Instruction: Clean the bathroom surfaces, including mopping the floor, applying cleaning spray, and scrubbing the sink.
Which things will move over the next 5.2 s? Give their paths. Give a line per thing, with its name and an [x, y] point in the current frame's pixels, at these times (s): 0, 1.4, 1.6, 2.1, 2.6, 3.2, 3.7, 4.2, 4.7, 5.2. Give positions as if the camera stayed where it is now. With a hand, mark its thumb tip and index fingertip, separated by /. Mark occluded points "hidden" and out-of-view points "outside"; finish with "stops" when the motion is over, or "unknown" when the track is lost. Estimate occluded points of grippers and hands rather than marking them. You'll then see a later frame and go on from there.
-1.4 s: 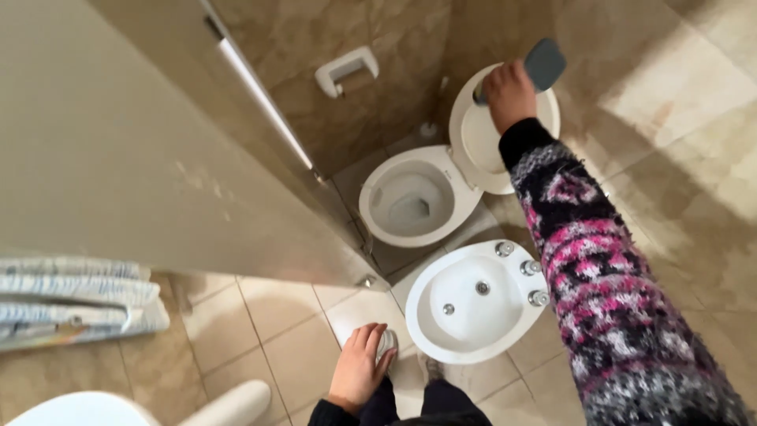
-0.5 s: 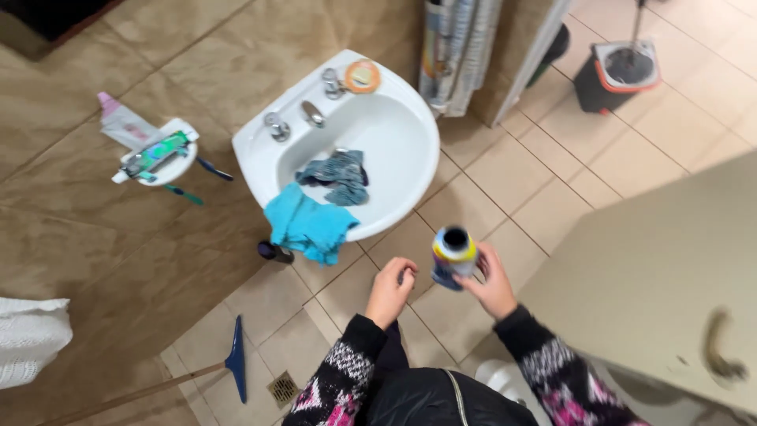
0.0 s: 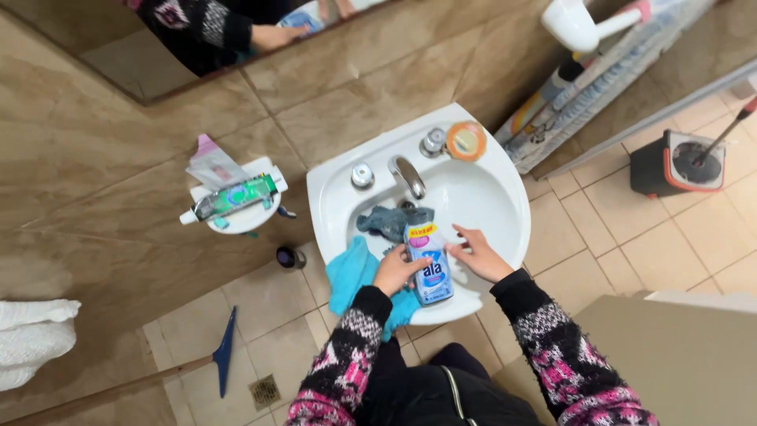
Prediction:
blue detergent bottle: [428, 258] [434, 224] [434, 224] [432, 232] [512, 287] outside outside outside outside outside
left hand: [430, 263]/[422, 256] [445, 230]/[422, 221] [446, 230]/[423, 221] [444, 237]/[420, 225] [510, 309]/[504, 267] outside outside outside outside outside
right hand: [450, 248]/[453, 226] [377, 176]/[364, 177] [375, 176]/[366, 174] [353, 161]/[378, 172] [511, 318]/[531, 264] outside outside outside outside outside

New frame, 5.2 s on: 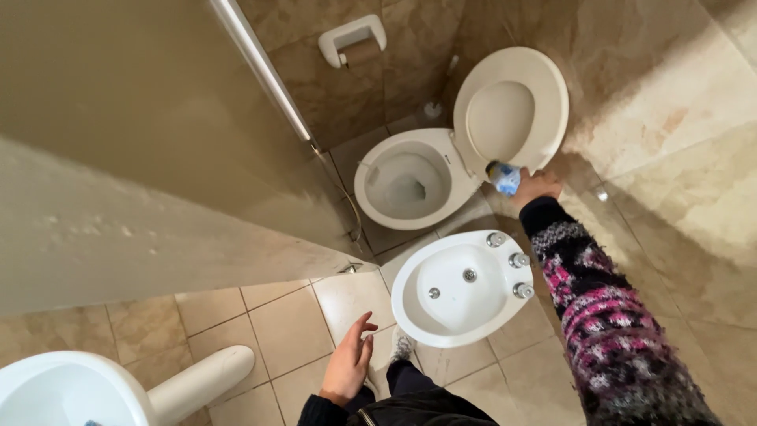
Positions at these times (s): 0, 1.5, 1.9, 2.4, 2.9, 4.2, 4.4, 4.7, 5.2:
blue detergent bottle: [506, 179] [354, 337] outside outside outside outside outside [65, 399] [69, 420]
left hand: [371, 337]/[370, 313] outside outside outside outside outside outside outside outside
right hand: [506, 196]/[525, 170] [366, 340]/[359, 333] outside/[74, 400] outside outside outside outside/[47, 409] [76, 407]/[63, 390] outside/[86, 413]

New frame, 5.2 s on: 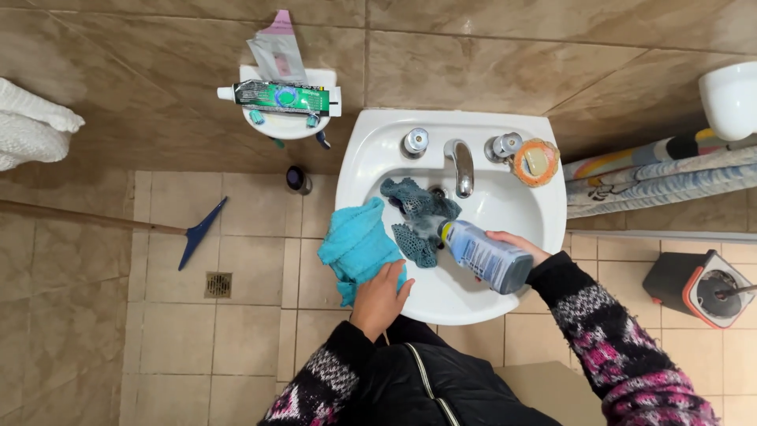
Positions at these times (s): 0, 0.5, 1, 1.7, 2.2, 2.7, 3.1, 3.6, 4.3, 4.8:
blue detergent bottle: [485, 254] [488, 267] [464, 210] [463, 211] [499, 233] [487, 231] [499, 231] [494, 252] [534, 228] [589, 153]
clear round bottle cap: hidden hidden hidden hidden hidden hidden hidden hidden [374, 191] [378, 156]
left hand: [413, 282]/[402, 261] [399, 265]/[394, 255] [417, 141]/[418, 136] [418, 140]/[416, 140] [415, 140]/[421, 121] [344, 256]/[337, 244] [362, 273]/[327, 239] [351, 261]/[326, 239] [381, 190]/[380, 172] [392, 167]/[384, 150]
right hand: [492, 236]/[477, 249] [491, 261]/[482, 262] [452, 232]/[483, 197] [452, 230]/[485, 196] [496, 237]/[525, 216] [492, 254]/[492, 214] [501, 239]/[492, 210] [487, 283]/[512, 238] [514, 244]/[555, 210] [566, 171]/[612, 141]

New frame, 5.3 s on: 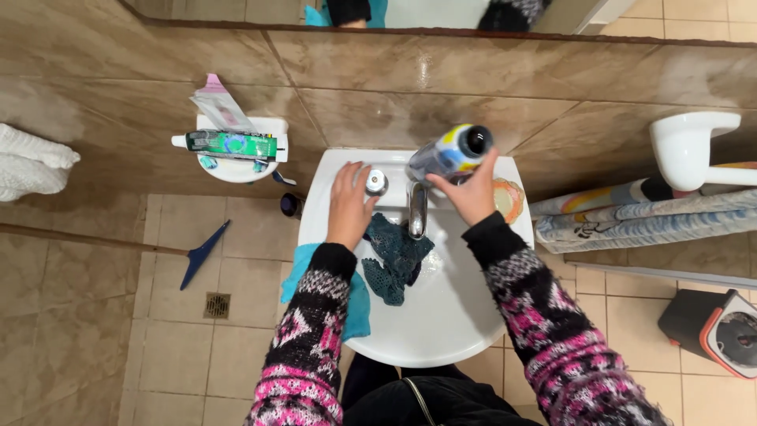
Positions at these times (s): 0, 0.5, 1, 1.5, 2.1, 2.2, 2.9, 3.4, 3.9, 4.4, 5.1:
dark teal mesh cloth: [394, 256] [394, 256] [394, 256] [394, 256] [394, 256] [394, 256] [381, 246] [408, 244] [410, 241] [383, 250] [404, 252]
left hand: [375, 199]/[368, 167] [377, 191]/[385, 171] [390, 194]/[383, 170] [375, 233]/[366, 237] [520, 397]/[526, 378] outside [392, 287]/[389, 271] [392, 221]/[399, 224] [396, 227]/[400, 233] [382, 231]/[379, 224] [398, 234]/[401, 228]
right hand: [431, 177]/[474, 143] [422, 175]/[488, 134] [469, 228]/[492, 205] [451, 287]/[461, 239] [538, 212]/[547, 201] [548, 211]/[556, 204] [394, 247]/[403, 233] [411, 227]/[410, 222] [418, 211]/[409, 217] [397, 231]/[397, 231] [398, 232]/[397, 227]

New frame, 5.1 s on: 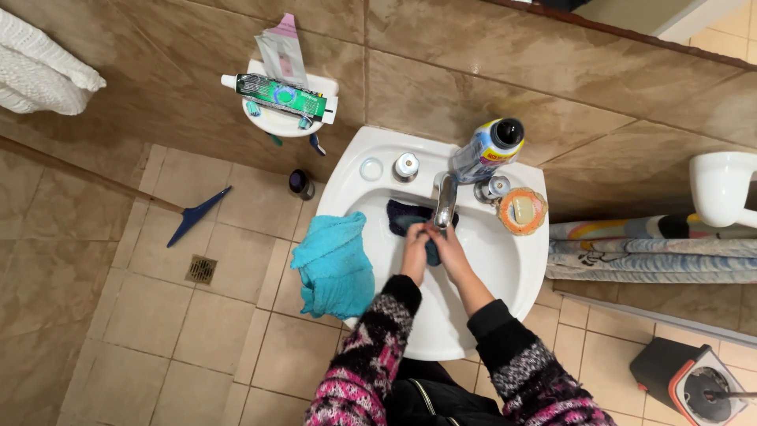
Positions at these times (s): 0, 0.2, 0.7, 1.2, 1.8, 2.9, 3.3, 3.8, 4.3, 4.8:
left hand: [426, 230]/[429, 225] [407, 224]/[404, 219] [412, 223]/[406, 219] [420, 215]/[425, 219] [411, 227]/[414, 225] [418, 221]/[425, 225] [410, 229]/[415, 230] [417, 222]/[424, 232] [407, 227]/[417, 230] [413, 222]/[422, 231]
right hand: [431, 227]/[428, 222] [441, 226]/[436, 220] [420, 217]/[423, 221] [439, 223]/[440, 214] [445, 230]/[436, 217] [428, 230]/[429, 224] [452, 217]/[438, 218] [437, 227]/[438, 229] [445, 231]/[439, 225] [434, 229]/[435, 225]

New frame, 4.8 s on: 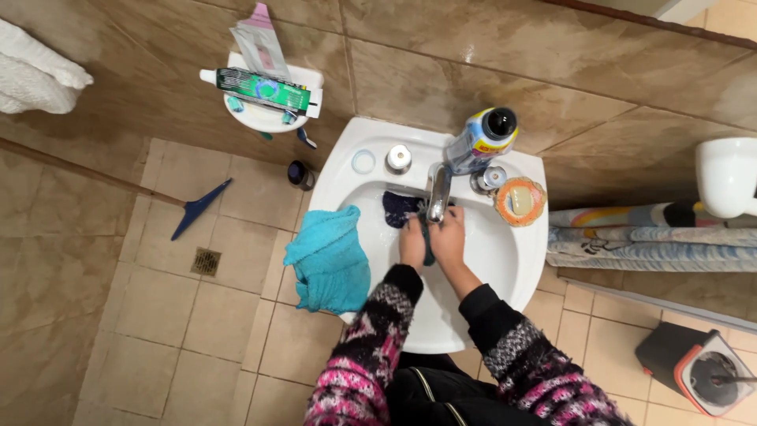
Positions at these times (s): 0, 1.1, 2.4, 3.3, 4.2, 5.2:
dark teal mesh cloth: [427, 243] [430, 242] [434, 227] [429, 241] [429, 239] [429, 228]
left hand: [411, 209]/[421, 218] [417, 221]/[423, 220] [430, 247]/[424, 209] [414, 210]/[401, 211] [424, 214]/[408, 204] [437, 251]/[417, 213]
right hand: [431, 216]/[433, 212] [430, 213]/[425, 211] [447, 214]/[430, 216] [444, 230]/[438, 224] [441, 221]/[435, 217] [444, 219]/[431, 213]

